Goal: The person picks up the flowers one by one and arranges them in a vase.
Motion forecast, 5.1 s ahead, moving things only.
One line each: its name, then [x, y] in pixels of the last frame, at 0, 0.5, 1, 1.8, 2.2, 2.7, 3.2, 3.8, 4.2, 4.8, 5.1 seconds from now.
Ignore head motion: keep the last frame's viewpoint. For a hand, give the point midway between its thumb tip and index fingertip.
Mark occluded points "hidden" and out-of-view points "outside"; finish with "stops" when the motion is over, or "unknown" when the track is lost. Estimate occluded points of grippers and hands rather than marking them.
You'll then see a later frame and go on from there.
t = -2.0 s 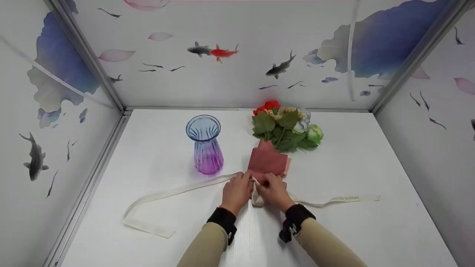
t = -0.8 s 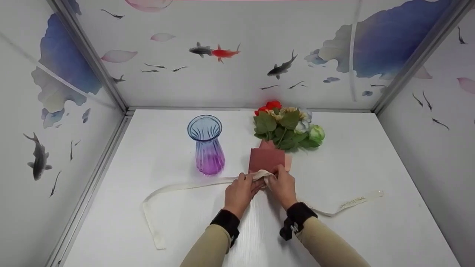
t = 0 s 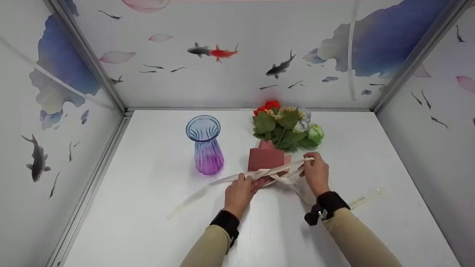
cream ribbon: [277, 172] [279, 172] [280, 177] [283, 175] [283, 175] [285, 176] [284, 177] [295, 172] stops
left hand: [256, 187] [256, 184] [256, 186] [256, 185] [256, 185] [256, 186] [256, 185] [256, 182] [252, 185] [245, 192] [247, 194]
right hand: [308, 159] [320, 155] [339, 144] [373, 128] [380, 123] [363, 129] [298, 159] [271, 183] [261, 185] [259, 187] [253, 190]

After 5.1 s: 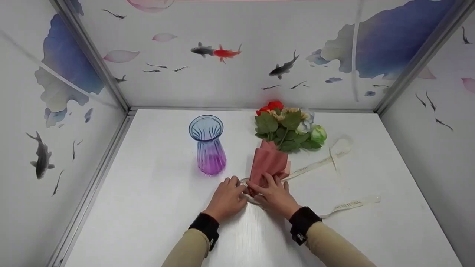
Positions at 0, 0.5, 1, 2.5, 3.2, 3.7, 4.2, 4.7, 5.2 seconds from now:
cream ribbon: [294, 174] [295, 173] [298, 177] [283, 213] stops
pink wrapping paper: [269, 166] [271, 164] [276, 162] [269, 165] [275, 169] [278, 171] stops
left hand: [249, 194] [247, 196] [254, 196] [245, 175] [233, 176] [225, 179] [224, 182] [232, 179] [240, 177]
right hand: [255, 190] [262, 186] [268, 181] [264, 195] [282, 190] [288, 190] [299, 183] [306, 177] [311, 171]

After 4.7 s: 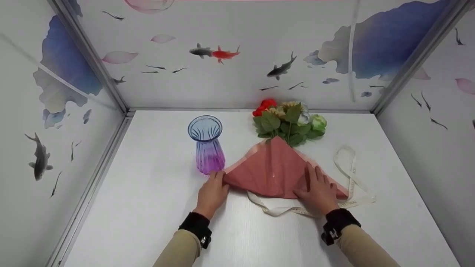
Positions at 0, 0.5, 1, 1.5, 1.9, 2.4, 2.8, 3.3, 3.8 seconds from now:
pink wrapping paper: [277, 171] [278, 171] [276, 172] [277, 175] [278, 176] [279, 177] [282, 181] [286, 184] [286, 186]
left hand: [231, 180] [239, 177] [240, 176] [255, 173] [258, 170] [263, 183] [264, 191] [268, 200] [263, 206]
right hand: [304, 177] [309, 171] [294, 181] [289, 192] [287, 198] [288, 201] [298, 186] [312, 169] [314, 165]

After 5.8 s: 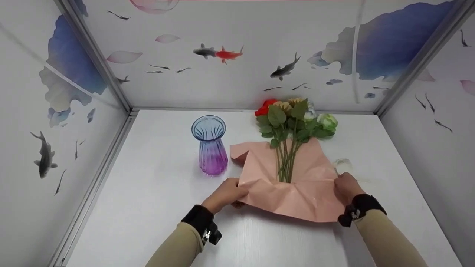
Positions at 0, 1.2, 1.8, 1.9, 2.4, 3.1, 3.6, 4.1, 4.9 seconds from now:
left hand: [252, 193] [242, 210] [239, 214] [239, 215] [251, 196] [247, 204] [225, 183] [211, 151] [216, 141]

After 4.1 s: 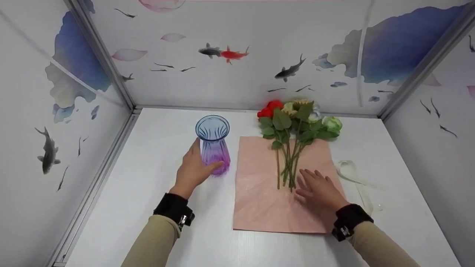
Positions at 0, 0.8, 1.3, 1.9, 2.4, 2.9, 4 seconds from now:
left hand: [214, 151] [220, 142] [219, 143] stops
right hand: [301, 181] [305, 163] [302, 163] [294, 168] stops

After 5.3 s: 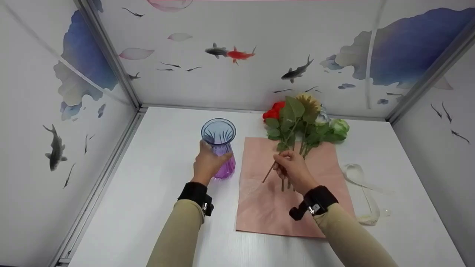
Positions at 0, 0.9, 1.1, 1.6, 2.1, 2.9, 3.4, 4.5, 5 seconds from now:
pale yellow sunflower: [294, 128] [325, 111] [326, 107] [312, 90] [291, 86] [267, 87] [262, 113] [249, 110] [237, 113]
right hand: [279, 158] [275, 137] [273, 130] [259, 122] [249, 125] [239, 133] [239, 129] [238, 124] [239, 121]

